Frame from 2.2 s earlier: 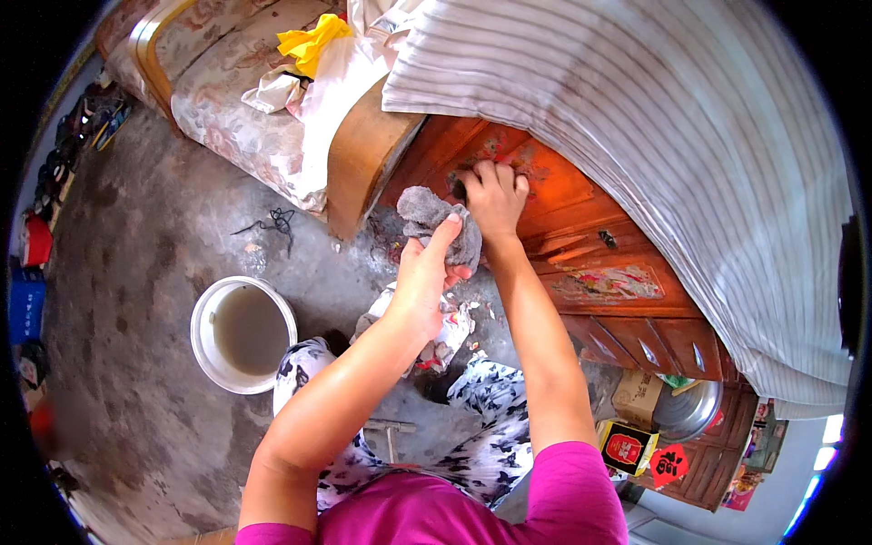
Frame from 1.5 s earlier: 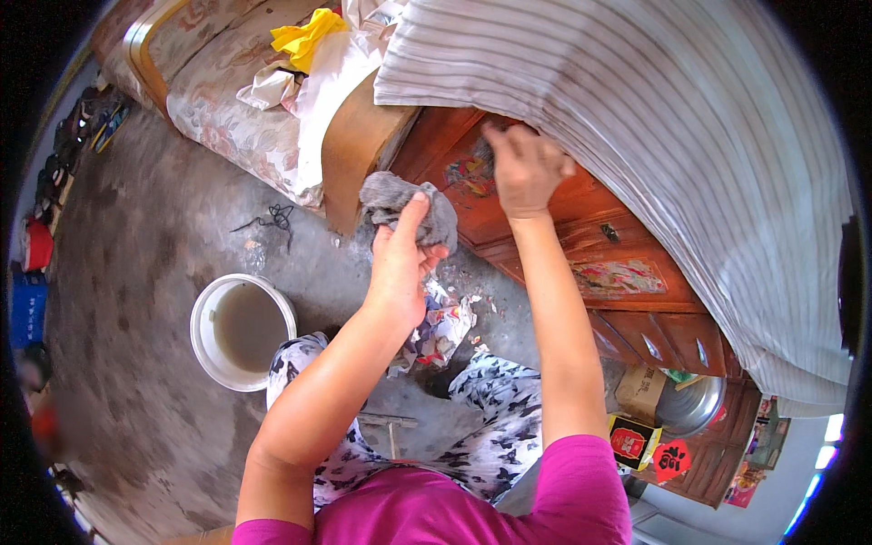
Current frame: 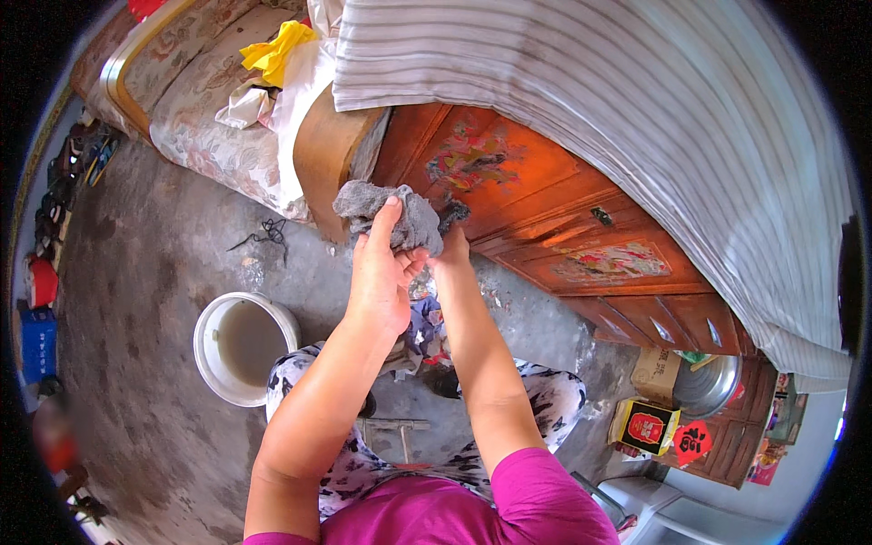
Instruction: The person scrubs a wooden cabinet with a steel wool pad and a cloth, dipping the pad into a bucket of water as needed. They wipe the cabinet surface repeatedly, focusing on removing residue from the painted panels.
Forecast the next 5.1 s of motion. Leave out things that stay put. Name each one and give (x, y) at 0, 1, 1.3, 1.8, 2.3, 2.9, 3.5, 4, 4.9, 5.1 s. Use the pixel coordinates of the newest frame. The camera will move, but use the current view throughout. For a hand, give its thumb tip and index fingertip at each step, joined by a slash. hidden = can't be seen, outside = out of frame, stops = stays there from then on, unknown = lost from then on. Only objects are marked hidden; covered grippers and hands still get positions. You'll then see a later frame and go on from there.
grey cleaning cloth: (390, 215) (386, 215) (396, 215) (385, 221) (391, 217) (393, 218) (395, 221) (402, 224) (403, 226) (409, 228)
steel wool pad: (451, 214) (441, 190) (450, 188) (440, 191) (490, 185) (491, 189) (493, 190) (546, 198) (566, 196) (546, 206)
left hand: (389, 202)/(402, 208) (380, 200)/(393, 208) (392, 200)/(400, 208) (386, 200)/(394, 207) (391, 204)/(397, 212) (393, 208)/(399, 215) (397, 208)/(401, 216) (404, 210)/(409, 218) (407, 213)/(412, 221) (414, 214)/(419, 221)
right hand: (446, 207)/(438, 205) (454, 190)/(439, 186) (459, 187)/(447, 191) (451, 183)/(442, 191) (498, 186)/(498, 199) (495, 193)/(488, 210) (499, 193)/(494, 211) (543, 199)/(560, 200) (565, 202)/(575, 195) (549, 210)/(558, 204)

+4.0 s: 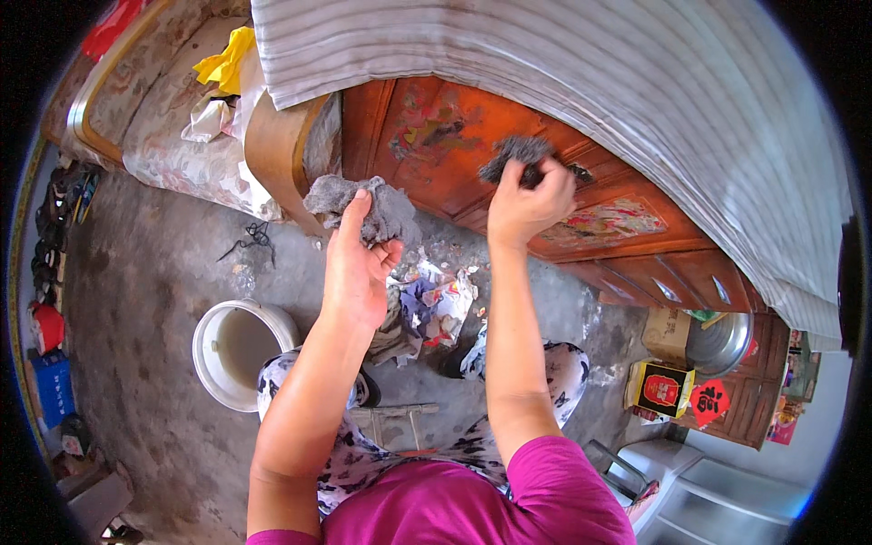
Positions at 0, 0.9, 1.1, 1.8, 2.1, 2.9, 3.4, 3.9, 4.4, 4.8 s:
grey cleaning cloth: (364, 208) (365, 211) (371, 211) (379, 209) (373, 209) (405, 218) (403, 217) (406, 212) (405, 209) (412, 207)
steel wool pad: (519, 161) (540, 156) (521, 169) (502, 180) (541, 154) (492, 191) (508, 181) (509, 177) (517, 167) (514, 156)
left hand: (362, 195)/(372, 201) (365, 197)/(376, 204) (372, 197)/(383, 203) (383, 196)/(394, 204) (376, 196)/(386, 203) (385, 190)/(414, 194) (391, 192)/(415, 197) (414, 213)/(415, 208) (422, 216)/(414, 208) (432, 217)/(423, 205)
right hand: (517, 162)/(534, 161) (540, 162)/(550, 154) (525, 173)/(533, 165) (507, 184)/(514, 175) (547, 159)/(560, 152) (505, 186)/(512, 177) (512, 184)/(519, 170) (519, 178)/(526, 168) (515, 165)/(524, 153) (513, 157)/(519, 142)

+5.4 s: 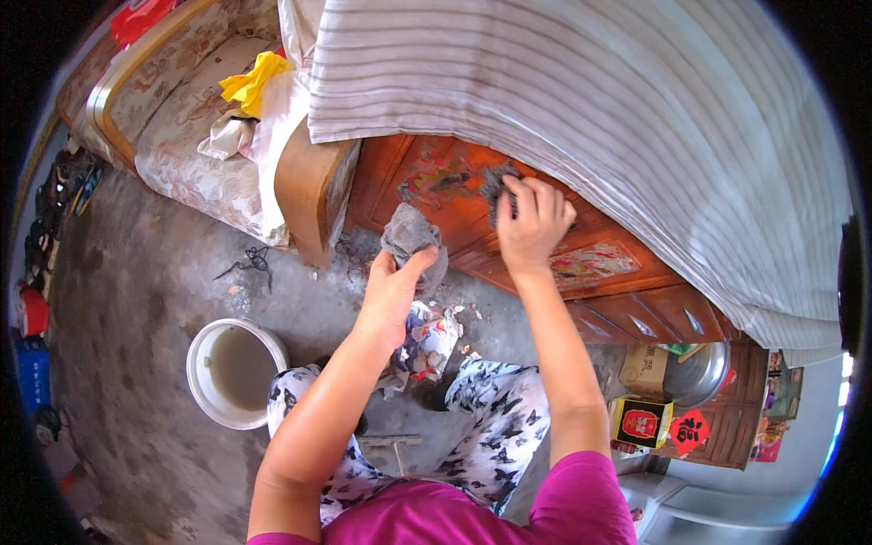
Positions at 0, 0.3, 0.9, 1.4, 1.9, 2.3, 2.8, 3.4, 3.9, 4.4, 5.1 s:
grey cleaning cloth: (413, 241) (389, 228) (455, 143) (478, 142) (432, 134) (524, 191) (486, 192) (482, 198) (549, 208) (484, 200) (498, 240)
steel wool pad: (499, 189) (427, 203) (565, 182) (550, 177) (544, 188) (550, 281) (497, 324) (499, 328) (499, 317) (506, 319) (545, 313)
left hand: (432, 247)/(421, 238) (414, 234)/(403, 225) (470, 171)/(436, 143) (484, 164)/(476, 135) (428, 140)/(410, 107) (509, 198)/(522, 181) (491, 201)/(503, 179) (460, 207)/(474, 189) (529, 215)/(558, 207) (474, 212)/(493, 192) (500, 246)/(509, 244)
right hand: (498, 188)/(498, 174) (443, 200)/(440, 186) (566, 168)/(558, 162) (551, 163)/(549, 156) (554, 181)/(543, 171) (555, 274)/(545, 266) (501, 329)/(497, 310) (504, 325)/(499, 310) (504, 315)/(499, 305) (510, 322)/(507, 310) (551, 313)/(548, 298)

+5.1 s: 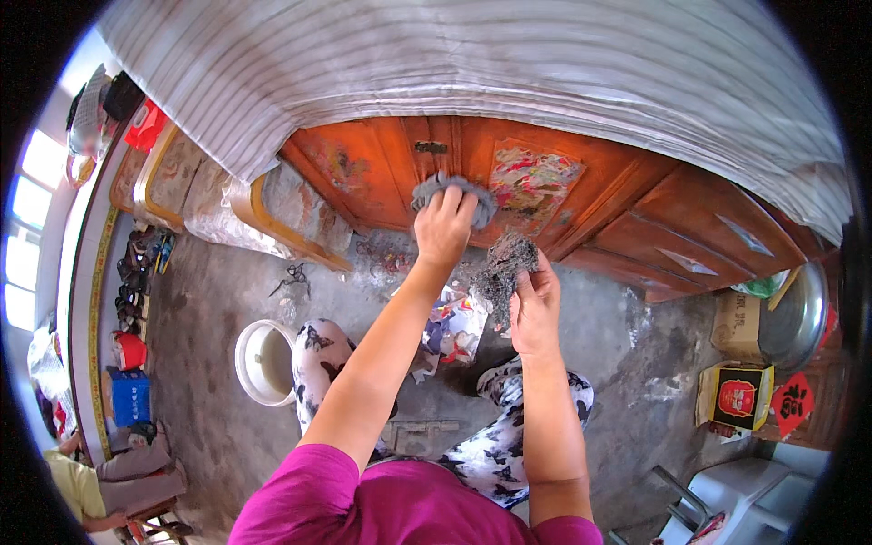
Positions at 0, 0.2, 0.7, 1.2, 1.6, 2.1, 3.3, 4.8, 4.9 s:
grey cleaning cloth: (456, 199) (476, 193) (474, 211) (454, 218) (439, 200) stops
steel wool pad: (505, 268) (514, 271) (546, 257) (516, 191) (528, 199) (533, 209) (556, 205) (526, 232) (546, 222)
left hand: (463, 204)/(471, 199) (466, 203)/(476, 187) (454, 225)/(463, 203) (432, 227)/(436, 201) (421, 209)/(417, 185) (414, 209)/(414, 187) stops
right hand: (511, 266)/(510, 248) (526, 265)/(523, 245) (559, 251)/(557, 237) (527, 204)/(528, 190) (538, 212)/(535, 201) (543, 217)/(542, 203) (560, 211)/(560, 198) (540, 231)/(547, 211) (548, 225)/(559, 202)

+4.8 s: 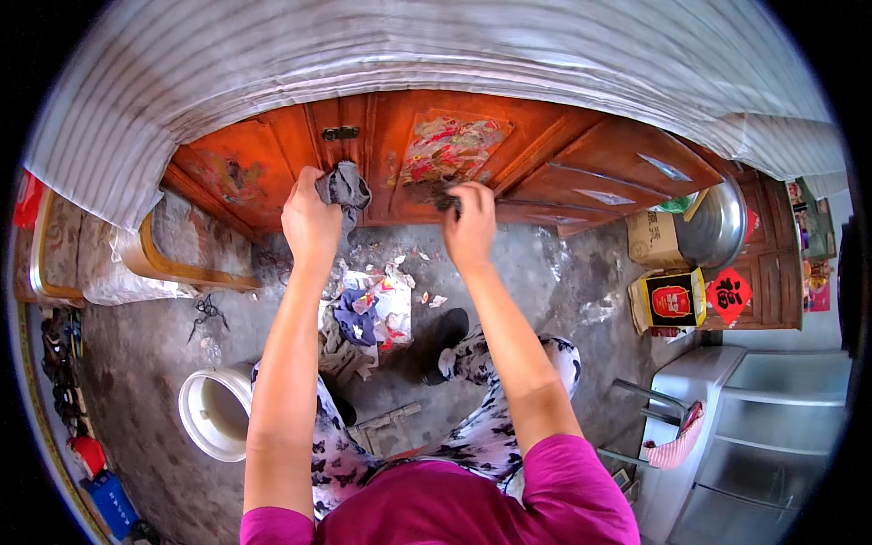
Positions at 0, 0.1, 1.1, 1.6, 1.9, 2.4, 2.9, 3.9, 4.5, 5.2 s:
steel wool pad: (448, 200) (469, 187) (469, 185) (465, 185) (461, 186) (463, 180) (466, 184) (461, 201) (448, 217) (456, 205)
right hand: (461, 196)/(468, 175) (469, 189)/(482, 164) (492, 129)/(466, 153) (488, 135)/(468, 153) (485, 143)/(466, 157) (486, 135)/(466, 146) (493, 136)/(465, 147) (462, 168)/(460, 173) (449, 164)/(445, 171) (480, 154)/(460, 170)

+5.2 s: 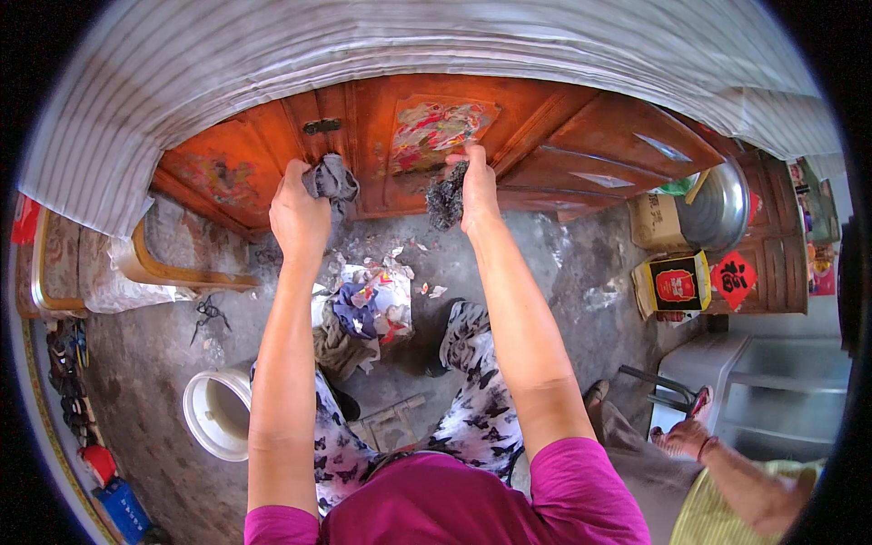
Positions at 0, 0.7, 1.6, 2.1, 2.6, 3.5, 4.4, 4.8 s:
steel wool pad: (446, 196) (449, 189) (425, 257) (454, 187) (456, 186) (458, 195) (457, 192) (433, 288)
right hand: (466, 143)/(448, 160) (463, 145)/(448, 157) (416, 204)/(420, 207) (473, 139)/(457, 142) (473, 140)/(462, 144) (467, 149)/(449, 161) (468, 143)/(452, 156) (395, 240)/(400, 250)

